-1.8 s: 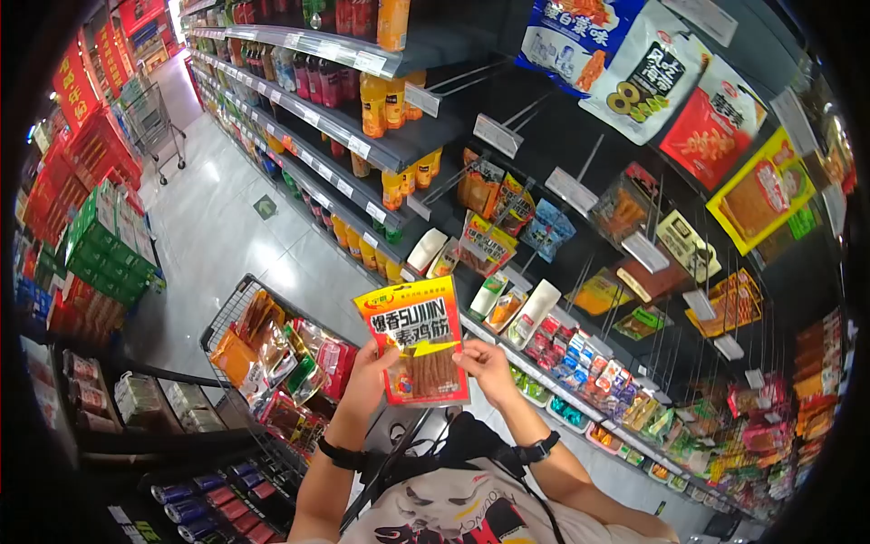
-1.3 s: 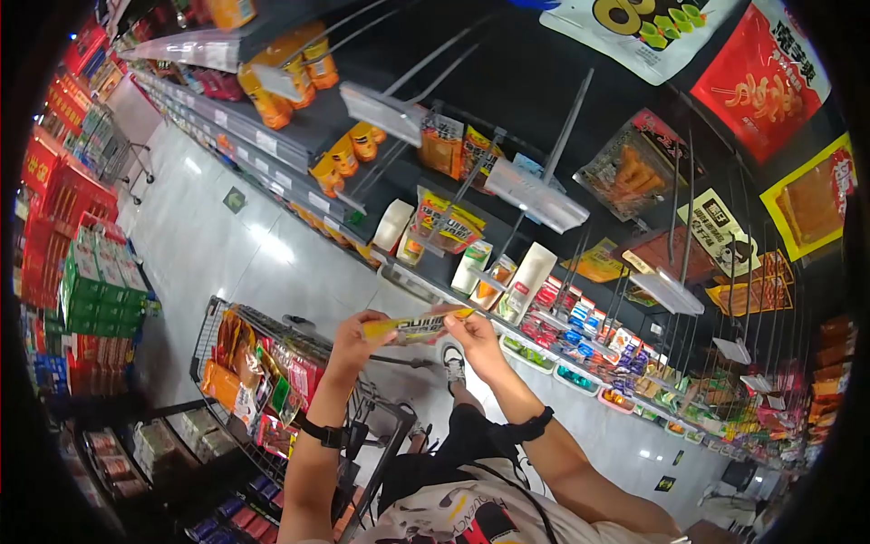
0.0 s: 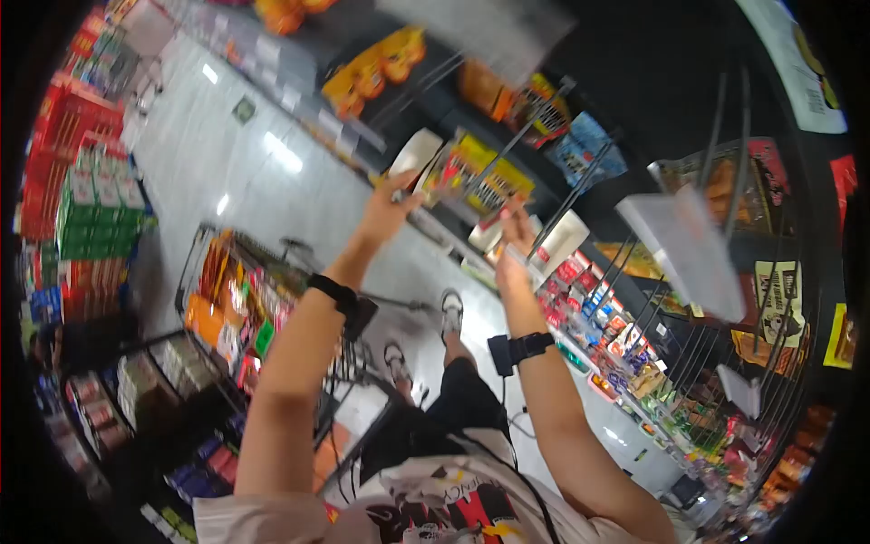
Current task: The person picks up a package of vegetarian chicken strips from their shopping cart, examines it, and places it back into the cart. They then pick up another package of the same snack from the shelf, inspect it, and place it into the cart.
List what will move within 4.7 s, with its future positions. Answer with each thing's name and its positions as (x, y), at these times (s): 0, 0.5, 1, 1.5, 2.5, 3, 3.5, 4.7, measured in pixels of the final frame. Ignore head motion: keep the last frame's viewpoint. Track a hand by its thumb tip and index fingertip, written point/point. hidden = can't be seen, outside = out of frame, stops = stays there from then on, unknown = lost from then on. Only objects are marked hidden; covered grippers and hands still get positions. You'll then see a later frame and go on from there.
left hand: (419, 194)/(413, 180) (254, 440)/(263, 442) (330, 523)/(340, 506) (352, 521)/(360, 502) (348, 518)/(355, 503) (346, 518)/(353, 503) (345, 514)/(346, 497) outside
right hand: (505, 211)/(509, 199) (420, 425)/(418, 418) (375, 521)/(354, 495) (394, 525)/(377, 500) (388, 522)/(373, 497) (387, 522)/(374, 498) (387, 512)/(374, 491) (422, 475)/(420, 466)

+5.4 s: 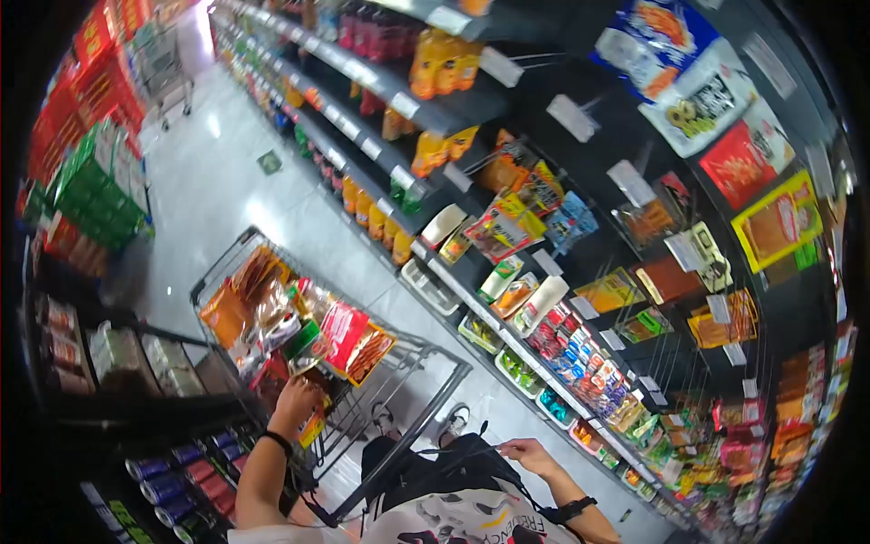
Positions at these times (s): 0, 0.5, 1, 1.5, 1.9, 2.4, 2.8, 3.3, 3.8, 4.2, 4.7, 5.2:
yellow and red vegetarian chicken strip packet: (290, 396) (294, 397) (438, 347) (470, 363) (485, 371) (493, 305) (476, 282) (475, 266) (486, 250) (490, 246) (500, 239) (525, 209)
left hand: (314, 400)/(318, 394) (279, 399)/(275, 400) (452, 401)/(448, 404) (485, 394)/(486, 378) (509, 377)/(517, 364) (496, 288)/(498, 286) (481, 247)/(480, 254) (488, 227)/(485, 235) (487, 225)/(489, 230) (489, 224)/(488, 232) (500, 213)/(498, 223) (518, 190)/(509, 199)
right hand: (505, 452)/(499, 449) (531, 422)/(525, 419) (573, 412)/(571, 368) (562, 411)/(548, 394) (564, 394)/(549, 388) (541, 314)/(529, 314) (513, 270)/(504, 274) (501, 266)/(494, 270) (511, 253)/(504, 263) (517, 251)/(510, 257) (524, 239)/(516, 244) (555, 220)/(544, 220)

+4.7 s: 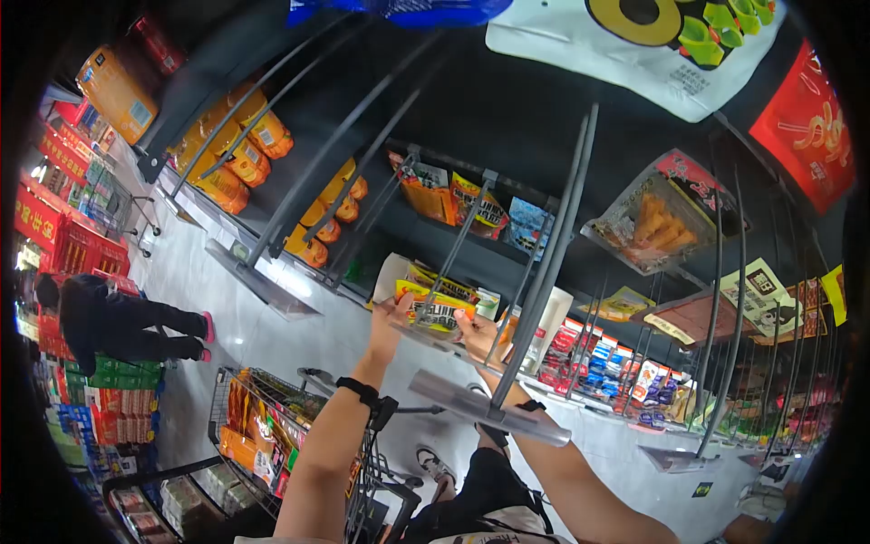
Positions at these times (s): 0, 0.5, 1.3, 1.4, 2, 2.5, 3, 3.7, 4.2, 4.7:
yellow and red vegetarian chicken strip packet: (434, 313) (454, 256) (448, 270) stops
yellow and red vegetarian chicken strip packet: hidden hidden (299, 507) (299, 507) (292, 512) (284, 523) (315, 522) (358, 500) (351, 512) (402, 424)
left hand: (409, 295)/(414, 304) (428, 241)/(424, 256) (284, 485)/(287, 482) (295, 502)/(291, 495) (302, 515)/(302, 507) (267, 534)/(256, 529) (278, 521)/(271, 506) (289, 510)/(297, 497) (309, 492)/(327, 477) (365, 416)/(375, 405)
right hand: (459, 312)/(452, 317) (497, 264)/(484, 266) (502, 462)/(503, 460) (497, 463)/(498, 460) (455, 479)/(457, 476) (413, 473)/(409, 461) outside/(349, 524) (384, 523)/(398, 518) outside/(375, 534) (432, 414)/(424, 411)

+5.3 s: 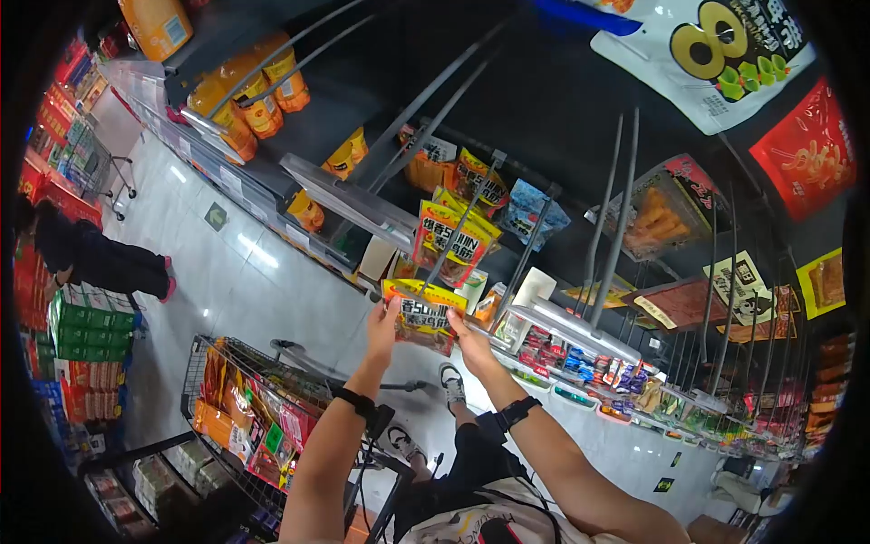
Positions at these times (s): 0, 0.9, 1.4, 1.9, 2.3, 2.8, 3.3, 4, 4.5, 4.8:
yellow and red vegetarian chicken strip packet: (421, 314) (453, 253) (440, 263) stops
yellow and red vegetarian chicken strip packet: (290, 481) (290, 481) (290, 481) (290, 481) (296, 475) (303, 468) (297, 475) (252, 509) (259, 497) (287, 455)
left hand: (395, 300)/(404, 299) (393, 297)/(392, 288) (296, 460)/(303, 455) (282, 491)/(284, 488) (310, 489)/(312, 481) (314, 482)/(315, 480) (305, 492)/(305, 492) (241, 523)/(239, 520) (179, 525)/(175, 520) (226, 489)/(220, 467)
right hand: (451, 315)/(448, 312) (477, 268)/(467, 266) (470, 288)/(477, 275) (451, 404)/(452, 396) (459, 425)/(459, 419) (477, 430)/(477, 425) (461, 433)/(462, 427) (439, 421)/(438, 416) (318, 532)/(286, 504) (320, 503)/(316, 495)

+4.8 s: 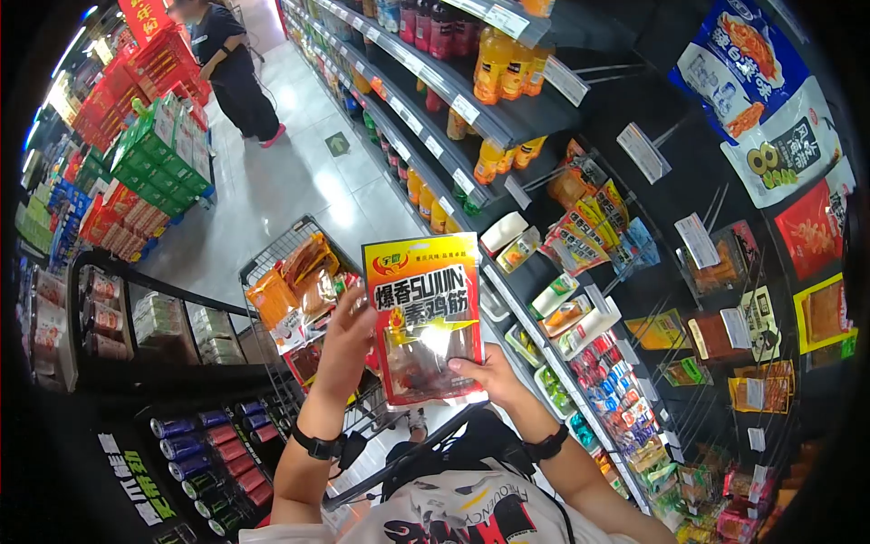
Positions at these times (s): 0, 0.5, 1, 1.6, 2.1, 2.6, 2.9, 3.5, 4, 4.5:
yellow and red vegetarian chicken strip packet: (426, 320) (439, 325) (445, 327) (482, 336) (523, 297) (538, 284) (541, 282) (544, 271) (563, 251) (563, 251)
left hand: (374, 313)/(375, 292) (434, 365)/(426, 344) (439, 365)/(430, 346) (469, 371)/(467, 349) (517, 272)/(517, 277) (538, 253)/(536, 264) (540, 254)/(538, 264) (542, 243)/(539, 250) (487, 280)/(486, 281) (339, 360)/(344, 362)
right hand: (451, 366)/(445, 361) (462, 367)/(459, 361) (467, 371)/(462, 361) (524, 330)/(511, 323) (551, 307)/(542, 305) (563, 288)/(555, 290) (571, 283)/(562, 284) (575, 272)/(565, 273) (591, 261)/(582, 263) (563, 310)/(557, 309)

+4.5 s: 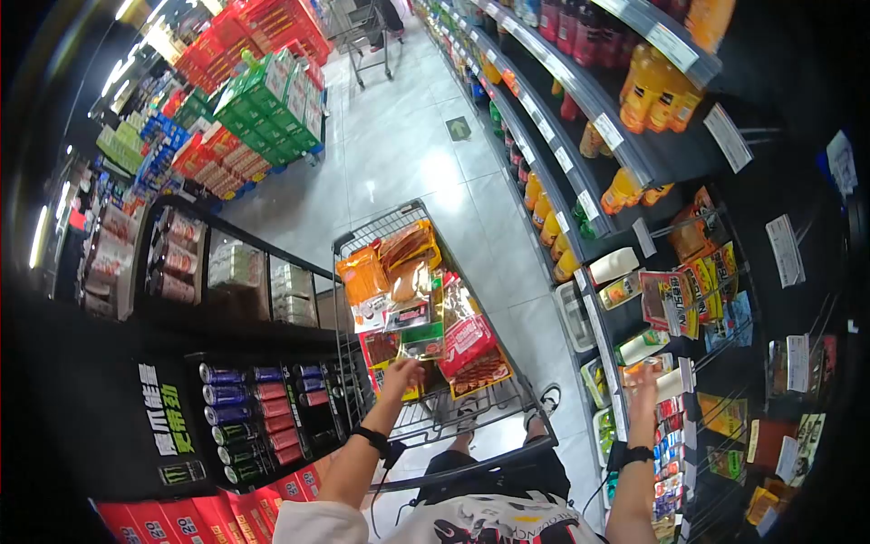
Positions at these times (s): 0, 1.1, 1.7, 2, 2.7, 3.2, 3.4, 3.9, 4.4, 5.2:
yellow and red vegetarian chicken strip packet: (387, 367) (391, 370) (420, 431) (478, 406) (524, 404) (551, 400) (556, 400) (562, 403) (603, 381) (630, 345)
left hand: (416, 361)/(419, 363) (396, 397)/(393, 396) (383, 439)/(389, 431) (411, 410)/(419, 397) (499, 397)/(507, 376) (536, 414)/(542, 397) (541, 414)/(547, 398) (551, 420)/(560, 405) (593, 380)/(598, 372) (639, 319)/(634, 326)
right hand: (648, 370)/(643, 365) (590, 429)/(587, 427) (584, 411)/(582, 397) (517, 455)/(511, 417) (549, 432)/(542, 421) (575, 423)/(567, 416) (579, 423)/(572, 416) (599, 420)/(587, 411) (640, 401)/(628, 394) (658, 355)/(647, 352)

